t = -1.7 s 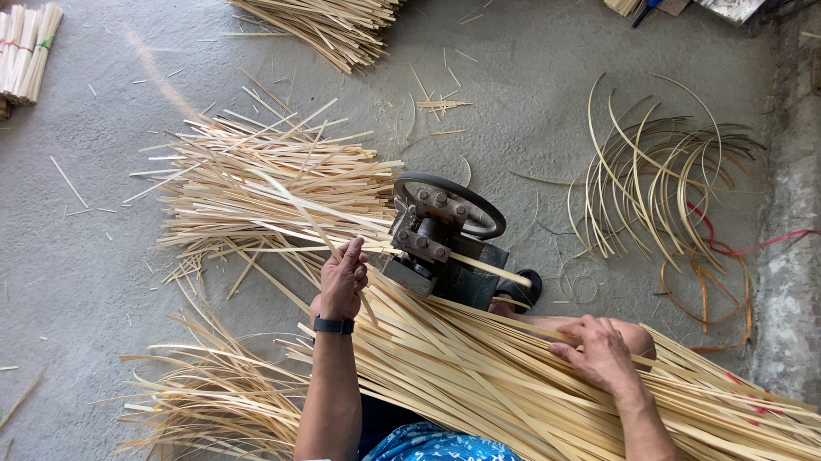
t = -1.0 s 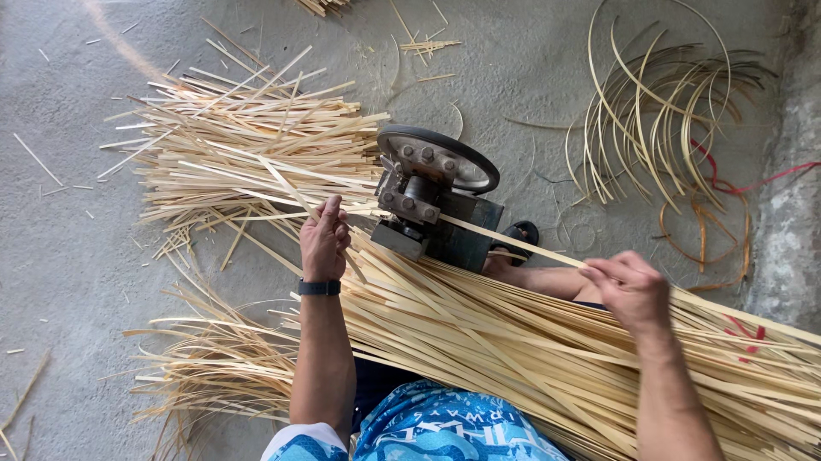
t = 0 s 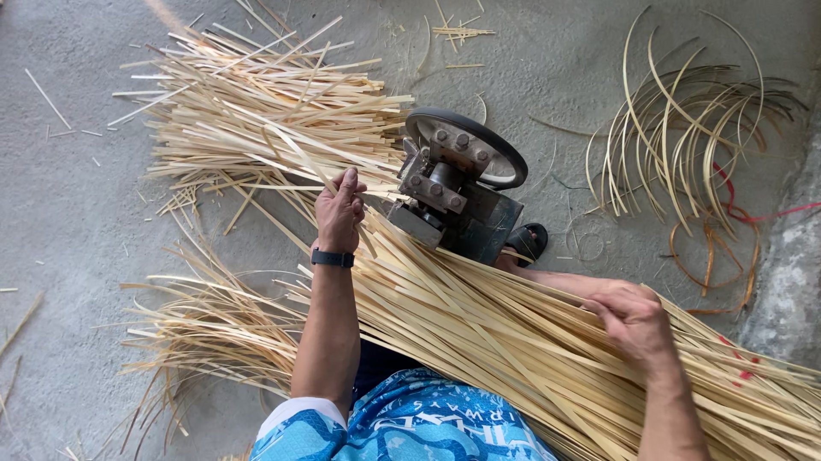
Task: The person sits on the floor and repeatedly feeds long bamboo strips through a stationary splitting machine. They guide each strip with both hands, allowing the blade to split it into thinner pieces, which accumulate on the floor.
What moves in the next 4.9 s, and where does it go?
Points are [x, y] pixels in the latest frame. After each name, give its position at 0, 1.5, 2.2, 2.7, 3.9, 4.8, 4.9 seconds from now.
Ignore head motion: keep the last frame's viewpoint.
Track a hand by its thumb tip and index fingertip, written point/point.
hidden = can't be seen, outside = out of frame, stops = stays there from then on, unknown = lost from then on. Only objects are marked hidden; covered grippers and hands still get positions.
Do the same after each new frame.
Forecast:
long bamboo strip: hidden [586, 276] [468, 201] [289, 94] hidden hidden hidden
long bamboo strip: hidden hidden hidden [595, 302] [470, 205] hidden hidden
long bamboo strip: hidden hidden hidden hidden [597, 293] [466, 202] [466, 202]
left hand: [349, 173]/[356, 171] [348, 171]/[353, 170] [353, 175]/[358, 175] [369, 124]/[378, 126] [336, 153]/[356, 150] [359, 157]/[363, 162] [357, 157]/[362, 162]
right hand: [588, 301]/[588, 296] [594, 285]/[591, 277] [532, 289]/[536, 283] [564, 294]/[566, 288] [587, 293]/[584, 289] [527, 287]/[527, 285] [541, 289]/[540, 287]

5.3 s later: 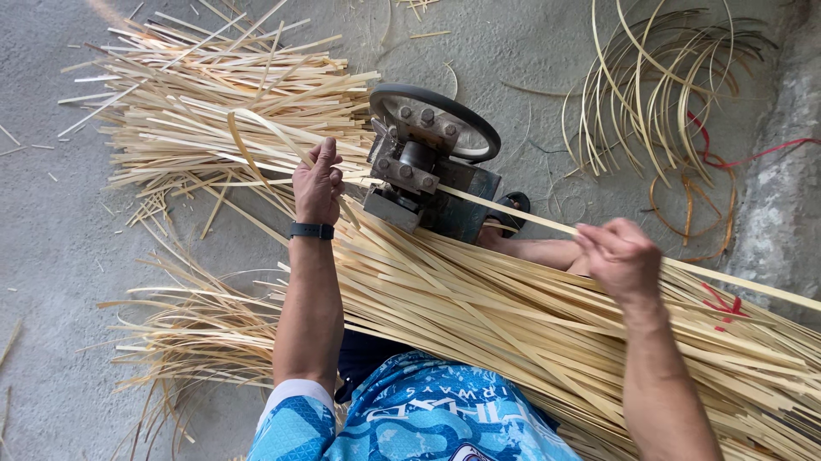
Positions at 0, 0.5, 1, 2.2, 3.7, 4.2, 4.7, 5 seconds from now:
long bamboo strip: [603, 239] [449, 182] hidden hidden hidden hidden hidden hidden
long bamboo strip: hidden [577, 274] [613, 245] hidden hidden hidden hidden hidden
long bamboo strip: hidden hidden hidden hidden [620, 250] [448, 183] hidden hidden
long bamboo strip: hidden hidden hidden hidden hidden hidden [595, 279] [636, 247]
right hand: [574, 236]/[578, 227] [518, 257]/[519, 255] [590, 243]/[592, 236] [573, 238]/[581, 230] [604, 245]/[605, 240] [521, 264]/[524, 257] [550, 272]/[555, 267] [611, 246]/[615, 239]

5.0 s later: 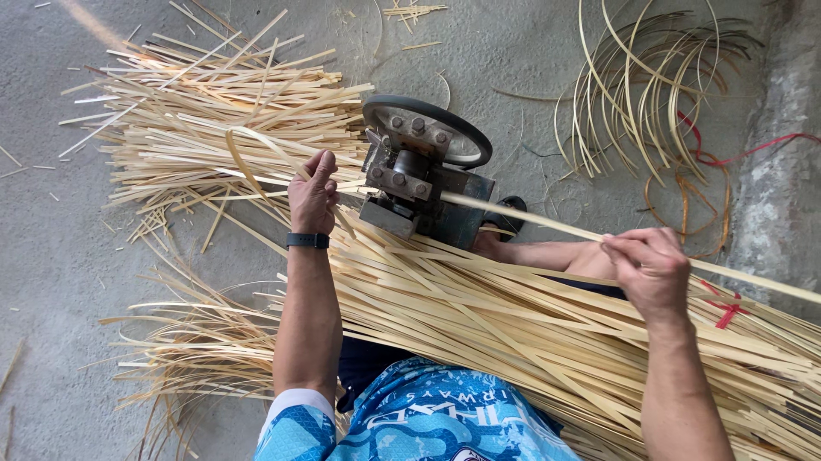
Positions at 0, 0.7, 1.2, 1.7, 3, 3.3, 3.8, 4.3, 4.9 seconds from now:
short flat bamboo strip: [290, 160] [294, 160] [297, 159] [297, 157] [278, 145] [291, 164] stops
long bamboo strip: [629, 246] [439, 186] hidden hidden hidden hidden hidden hidden hidden
long bamboo strip: hidden [588, 275] [576, 242] [436, 186] hidden hidden hidden hidden hidden
long bamboo strip: hidden hidden hidden hidden [591, 275] [625, 255] [536, 231] hidden hidden
long bamboo strip: hidden hidden hidden hidden hidden [625, 261] [614, 257] [603, 256] [470, 209]
long bamboo strip: hidden hidden hidden hidden hidden hidden hidden [635, 275] [575, 251]
right hand: [605, 245]/[608, 238] [548, 265]/[548, 261] [515, 244]/[515, 228] [530, 270]/[528, 267] [557, 270]/[558, 265] [617, 252]/[622, 245] [559, 243]/[563, 236] [605, 267]/[612, 255] [515, 235]/[519, 221]

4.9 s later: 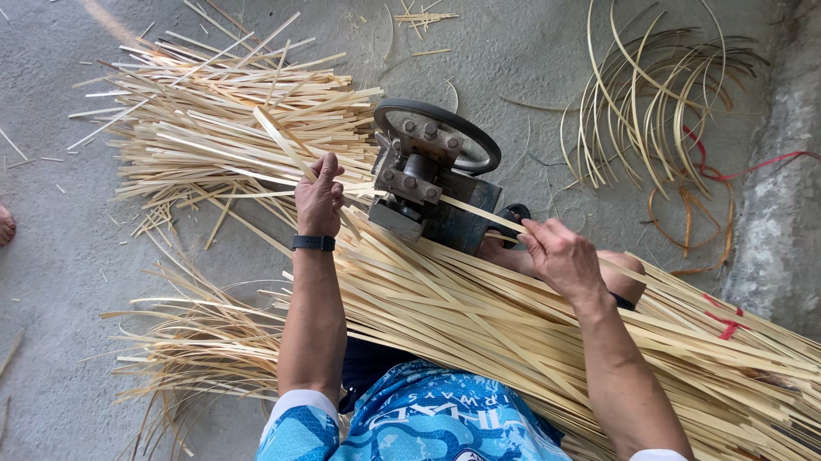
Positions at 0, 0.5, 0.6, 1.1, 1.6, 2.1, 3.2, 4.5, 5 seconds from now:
long bamboo strip: [577, 256] [447, 193] hidden hidden hidden hidden hidden hidden hidden
long bamboo strip: hidden hidden [565, 282] [600, 257] [451, 194] hidden hidden hidden hidden
long bamboo strip: hidden hidden hidden hidden hidden [592, 282] [629, 263] hidden hidden
long bamboo strip: hidden hidden hidden hidden hidden hidden [630, 277] [532, 229] [444, 187]
right hand: [518, 239]/[523, 225] [525, 281]/[529, 275] [534, 276]/[538, 271] [584, 251]/[586, 249] [526, 270]/[526, 267] [570, 276]/[566, 275] [641, 267]/[645, 263] [508, 233]/[515, 218] [545, 265]/[545, 265]

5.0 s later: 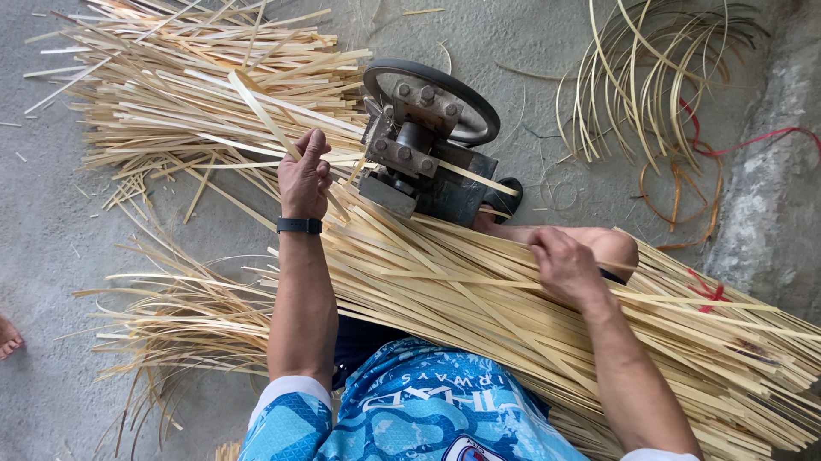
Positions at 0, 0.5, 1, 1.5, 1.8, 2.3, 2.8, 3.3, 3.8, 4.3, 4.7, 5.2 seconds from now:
short flat bamboo strip: [282, 138] [282, 136] [296, 128] [290, 122] [284, 131] [280, 134] [284, 134] stops
long bamboo strip: [564, 254] [616, 229] [482, 182] hidden hidden hidden hidden hidden hidden hidden hidden hidden
long bamboo strip: hidden hidden hidden [571, 263] [614, 247] [490, 188] hidden hidden hidden hidden hidden hidden
long bamboo strip: hidden hidden hidden hidden hidden hidden hidden [569, 220] [460, 173] hidden hidden hidden
long bamboo strip: hidden hidden hidden hidden hidden hidden hidden hidden hidden [602, 229] [506, 190] [435, 157]
left hand: [316, 134]/[320, 131] [316, 135]/[321, 132] [325, 133]/[330, 130] [314, 150]/[328, 144] [311, 158]/[323, 153] [311, 160]/[321, 156] [311, 161]/[323, 156] [314, 159]/[325, 155] stops
right hand: [536, 245]/[536, 245] [578, 224]/[571, 215] [506, 235]/[501, 225] [529, 245]/[527, 244] [592, 237]/[587, 233] [518, 206]/[513, 192] [514, 256]/[516, 248] [564, 220]/[565, 219] [457, 272]/[463, 261] [568, 223]/[571, 211] [497, 210]/[494, 190] [510, 240]/[510, 235]

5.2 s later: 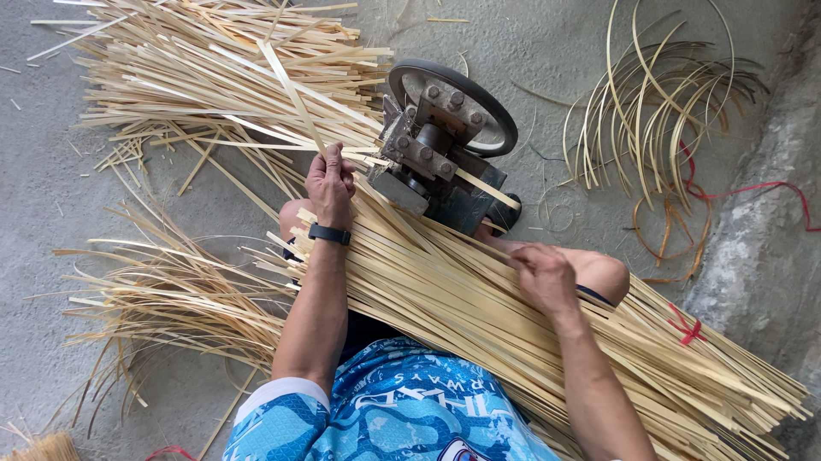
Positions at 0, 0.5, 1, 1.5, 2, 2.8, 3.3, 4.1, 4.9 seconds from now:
long bamboo strip: hidden [566, 285] [601, 263] [518, 204] hidden hidden hidden hidden hidden
long bamboo strip: hidden hidden hidden [580, 291] [615, 267] [454, 171] hidden hidden hidden
long bamboo strip: hidden hidden hidden hidden hidden [574, 271] [568, 243] [517, 217] [502, 200]
right hand: [511, 260]/[512, 255] [534, 274]/[536, 268] [575, 254]/[579, 250] [497, 260]/[501, 245] [557, 250]/[562, 236] [531, 256]/[527, 247] [532, 231]/[557, 255] [490, 209]/[492, 203] [519, 212]/[519, 211]

